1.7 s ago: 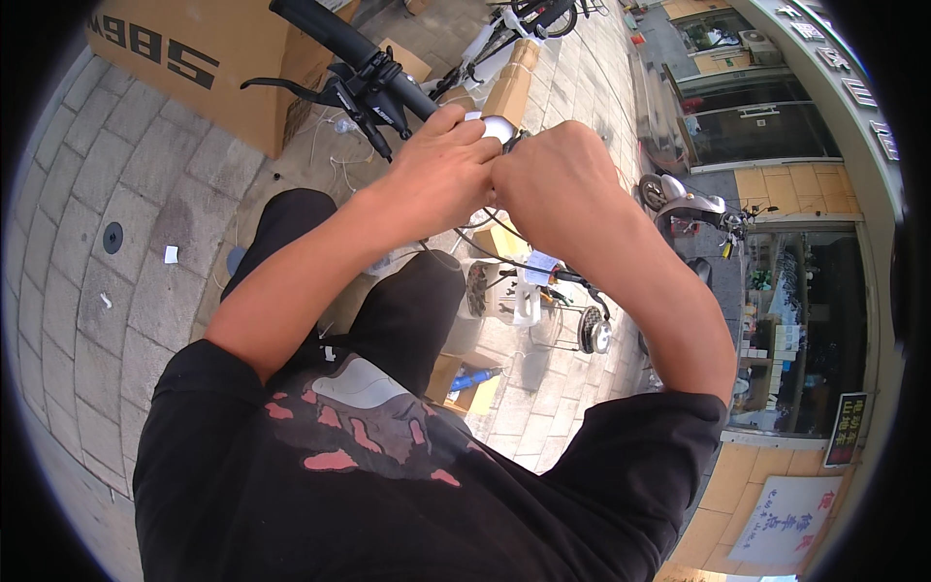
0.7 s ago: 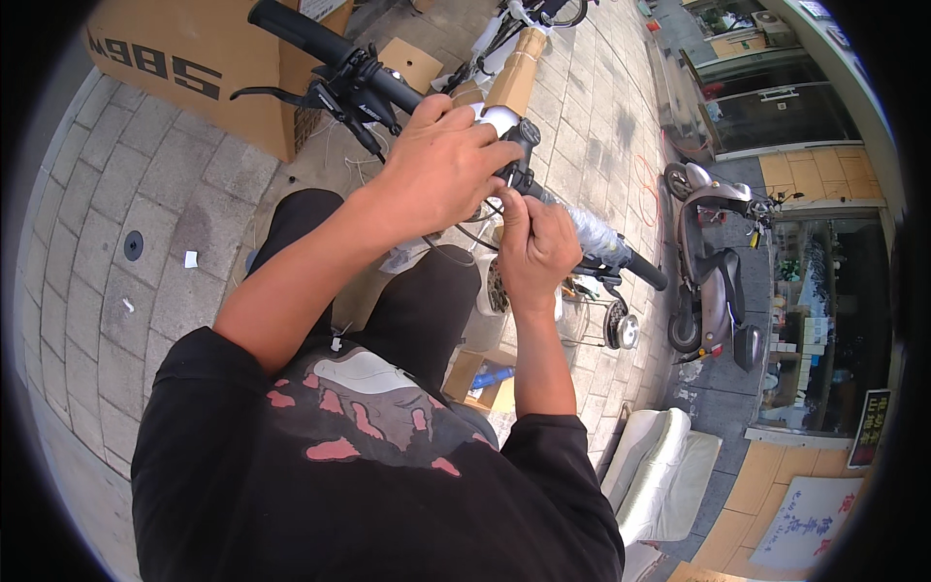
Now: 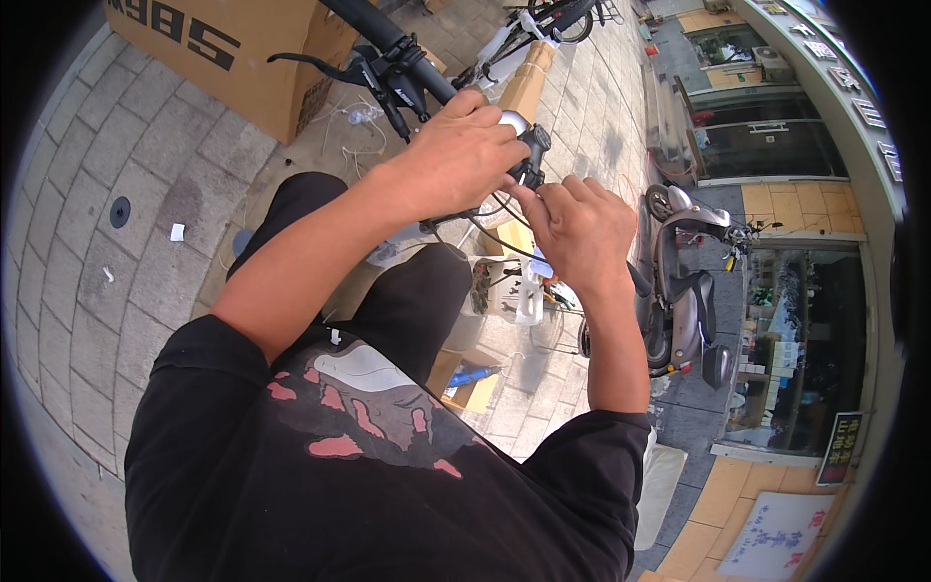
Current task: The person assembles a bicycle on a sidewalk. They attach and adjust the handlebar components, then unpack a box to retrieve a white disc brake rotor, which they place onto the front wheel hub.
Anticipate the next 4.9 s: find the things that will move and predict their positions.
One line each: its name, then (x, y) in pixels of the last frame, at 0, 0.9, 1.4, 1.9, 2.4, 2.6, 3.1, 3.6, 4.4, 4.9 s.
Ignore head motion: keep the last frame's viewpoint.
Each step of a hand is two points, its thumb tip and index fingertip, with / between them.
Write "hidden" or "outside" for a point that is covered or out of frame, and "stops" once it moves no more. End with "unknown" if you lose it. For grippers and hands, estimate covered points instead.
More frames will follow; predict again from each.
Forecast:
left hand: (510, 185)/(511, 159) (510, 188)/(524, 160) (505, 190)/(523, 162) (509, 184)/(525, 156) (512, 183)/(521, 157) (509, 184)/(525, 155) (515, 186)/(528, 161) (520, 192)/(519, 183) (505, 186)/(511, 167) (520, 173)/(508, 154)
right hand: (517, 192)/(553, 214) (529, 196)/(562, 208) (520, 199)/(528, 209) (519, 200)/(538, 213) (525, 193)/(563, 210) (524, 193)/(564, 210) (523, 194)/(570, 201) (542, 198)/(549, 205) (518, 190)/(540, 189) (514, 176)/(536, 168)

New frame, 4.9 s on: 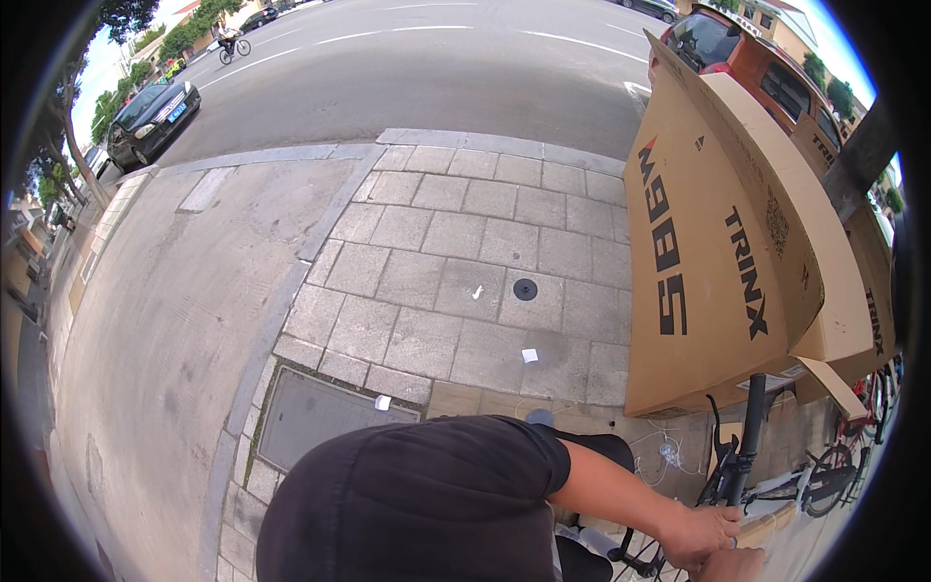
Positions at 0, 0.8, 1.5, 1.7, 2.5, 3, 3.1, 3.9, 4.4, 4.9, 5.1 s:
right hand: (697, 570)/(708, 577) (710, 560)/(713, 575) (704, 569)/outside (702, 572)/outside (699, 576)/outside (703, 577)/outside (702, 577)/outside outside (700, 580)/outside (696, 581)/outside outside

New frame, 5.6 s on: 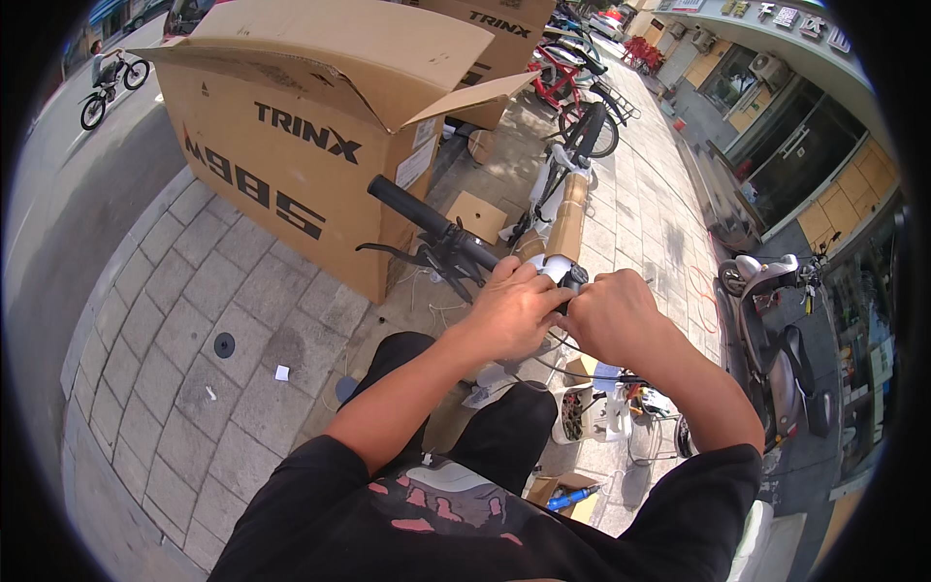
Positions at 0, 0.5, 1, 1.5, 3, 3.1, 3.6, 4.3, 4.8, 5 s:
silver hex key: hidden hidden (564, 322) (588, 329) (506, 334) (504, 336) (506, 318) (498, 311) (519, 284) (547, 288)
left hand: (555, 318)/(569, 295) (560, 316)/(569, 293) (555, 317)/(570, 296) (553, 317)/(569, 285) (492, 323)/(497, 339) (492, 325)/(497, 341) (503, 307)/(499, 327) (534, 322)/(520, 327) (544, 319)/(528, 312) (551, 319)/(540, 309)
right hand: (559, 324)/(594, 328) (566, 322)/(597, 331) (569, 323)/(594, 334) (595, 338)/(612, 340) (550, 336)/(532, 339) (547, 336)/(530, 342) (553, 330)/(534, 339) (544, 327)/(533, 347) (594, 355)/(575, 346) (649, 335)/(640, 324)

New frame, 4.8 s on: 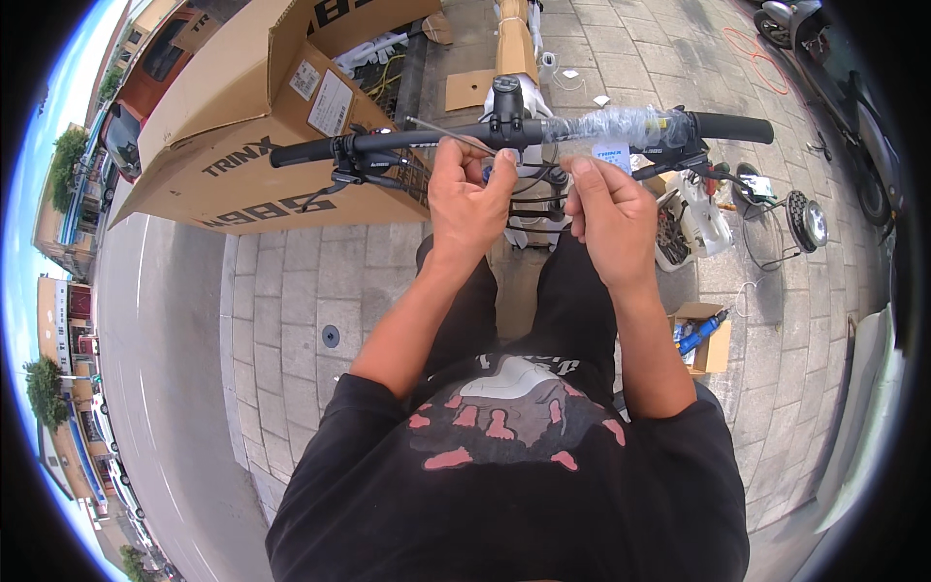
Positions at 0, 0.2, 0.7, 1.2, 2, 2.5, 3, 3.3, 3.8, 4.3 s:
silver hex key: (454, 135) (481, 121) (532, 121) (583, 125) (539, 161) (541, 160) (599, 87) (607, 95) (542, 153) (540, 161)
left hand: (507, 153)/(488, 156) (512, 148)/(490, 146) (525, 154)/(524, 145) (515, 148)/(508, 96) (528, 159)/(521, 100) (537, 155)/(532, 99) (537, 152)/(535, 103) (530, 153)/(534, 104) (529, 154)/(524, 97) (530, 161)/(528, 104)
right hand: (578, 163)/(558, 164) (626, 104)/(616, 97) (575, 144)/(571, 118) (555, 174)/(548, 167) (544, 171)/(546, 163) (550, 164)/(552, 159) (548, 159)/(555, 160) (547, 162)/(556, 162) (548, 165)/(549, 161) (544, 173)/(549, 170)

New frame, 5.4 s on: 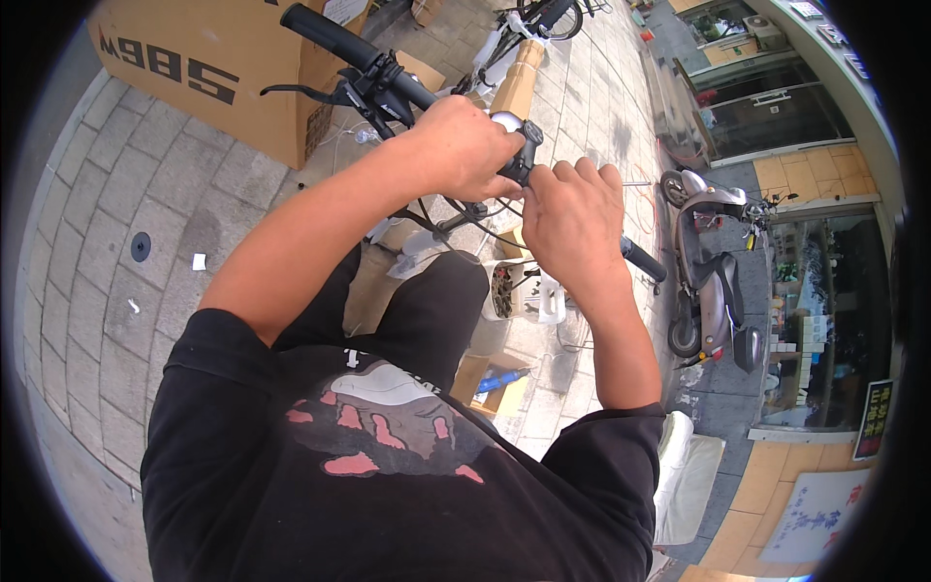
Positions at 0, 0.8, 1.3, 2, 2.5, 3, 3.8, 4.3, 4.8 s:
silver hex key: (623, 183) (613, 179) (511, 364) (383, 413) hidden hidden hidden hidden hidden
white plastic tool caddy: (524, 291) (524, 291) (524, 291) (524, 291) (524, 291) (524, 291) (524, 291) (570, 304) (555, 326)
left hand: (504, 191)/(501, 141) (499, 184)/(492, 129) (477, 166)/(490, 109) (448, 118)/(456, 62) (467, 159)/(492, 99) (302, 209)/(294, 198) (347, 230)/(340, 195) (358, 227)/(361, 195) (352, 216)/(349, 184)
right hand: (531, 191)/(540, 194) (523, 191)/(534, 193) (513, 356)/(495, 365) (379, 410)/(370, 414) (372, 424)/(361, 428) (399, 401)/(387, 404) (556, 306)/(562, 309) (549, 314)/(552, 313) (552, 346)/(561, 342)

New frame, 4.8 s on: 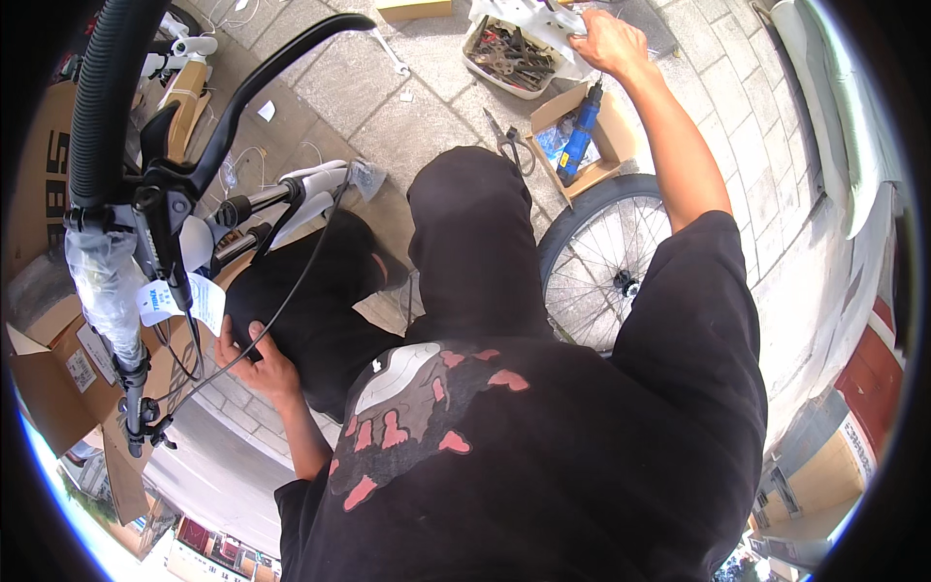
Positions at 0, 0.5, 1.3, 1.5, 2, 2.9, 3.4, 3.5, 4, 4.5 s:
blue electric screwdriver: (579, 134) (580, 136) (521, 133) (451, 136) (481, 127) (490, 133) stops
blue and white manual in plastic bag: (559, 145) (559, 145) (559, 145) (559, 145) (559, 145) (561, 148) (556, 134) (563, 134) (600, 172) (556, 155)
left hand: (252, 324)/(227, 318) (233, 340)/(211, 334) (229, 349)/(209, 346) (230, 353)/(210, 350) (226, 354)/(206, 350) (223, 357)/(205, 350) (225, 356)/(205, 350) (223, 354)/(204, 347) (227, 347)/(209, 344) (231, 345)/(212, 341)
right hand: (581, 39)/(588, 19) (582, 138)/(594, 146) (513, 166)/(532, 160) (461, 162)/(473, 152) (484, 143)/(493, 161) (564, 142)/(567, 149) (562, 130)/(562, 139) (566, 135)/(565, 142) (602, 179)/(601, 177) (566, 184)/(567, 173)

